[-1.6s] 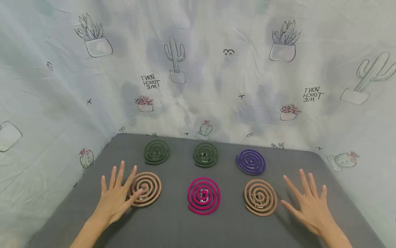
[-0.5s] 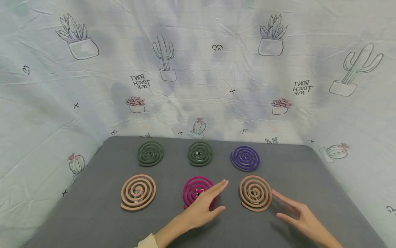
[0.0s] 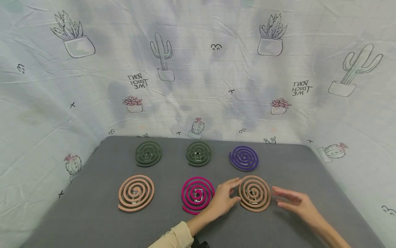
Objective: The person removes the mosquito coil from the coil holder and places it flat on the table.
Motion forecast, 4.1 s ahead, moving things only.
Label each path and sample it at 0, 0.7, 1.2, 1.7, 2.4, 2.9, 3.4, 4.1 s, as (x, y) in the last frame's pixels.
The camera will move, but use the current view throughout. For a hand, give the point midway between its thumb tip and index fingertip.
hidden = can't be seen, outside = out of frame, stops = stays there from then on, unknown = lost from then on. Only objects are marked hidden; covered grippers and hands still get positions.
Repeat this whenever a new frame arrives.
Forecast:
tan mosquito coil: (255, 193) (254, 194) (255, 193) (256, 191) (259, 189) (263, 190) (271, 191) (282, 193)
left hand: (241, 191) (242, 191) (242, 192) (244, 191) (246, 190) (251, 190) (258, 192) (270, 194)
right hand: (273, 200) (266, 195) (266, 197) (268, 194) (271, 191) (276, 192) (283, 193) (296, 196)

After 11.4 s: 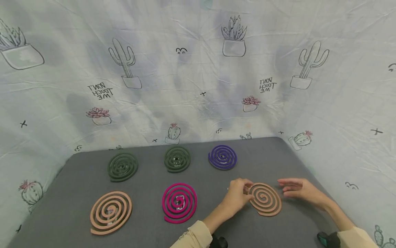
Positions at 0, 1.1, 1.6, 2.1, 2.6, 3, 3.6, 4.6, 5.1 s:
left hand: (253, 193) (220, 154) (215, 152) (215, 154) (214, 154) (213, 151) (211, 151) (214, 155) (215, 155)
right hand: (278, 190) (254, 162) (243, 155) (235, 157) (233, 156) (234, 154) (236, 154) (239, 153) (240, 153)

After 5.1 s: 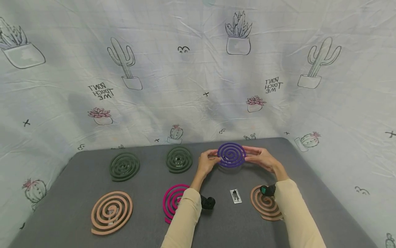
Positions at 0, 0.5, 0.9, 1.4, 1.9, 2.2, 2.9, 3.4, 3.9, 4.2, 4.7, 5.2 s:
purple mosquito coil: (231, 155) (234, 156) (237, 157) (240, 157) (243, 158) (246, 158) (249, 159) (249, 161) (251, 163) stops
left hand: (218, 156) (221, 157) (224, 157) (228, 159) (231, 160) (234, 160) (235, 162) (236, 164) (237, 166) stops
right hand: (243, 154) (245, 155) (248, 155) (252, 157) (254, 157) (257, 157) (259, 158) (259, 159) (260, 160) (260, 161) stops

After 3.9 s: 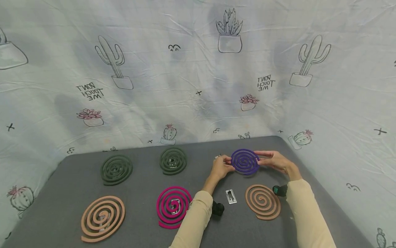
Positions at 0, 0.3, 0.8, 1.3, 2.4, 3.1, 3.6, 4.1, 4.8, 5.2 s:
left hand: (232, 166) (231, 166) (233, 167) (232, 166) (231, 166) (230, 166) (231, 166) (229, 164) (201, 164) (176, 181)
right hand: (255, 159) (255, 159) (254, 161) (255, 162) (254, 164) (253, 165) (254, 165) (256, 162) (250, 160) (232, 181)

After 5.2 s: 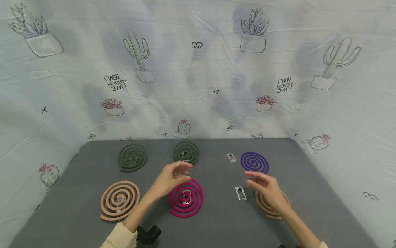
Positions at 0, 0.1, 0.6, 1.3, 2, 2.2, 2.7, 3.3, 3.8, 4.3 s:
magenta mosquito coil: (186, 198) (186, 198) (186, 198) (186, 197) (186, 197) (186, 197) (186, 199) (188, 198) (192, 198) (200, 200)
left hand: (190, 174) (184, 177) (170, 191) (169, 197) (171, 198) (170, 198) (171, 200) (172, 199) (176, 200) (184, 201)
right hand: (245, 179) (240, 184) (216, 195) (198, 198) (197, 199) (197, 198) (198, 198) (199, 197) (204, 198) (211, 200)

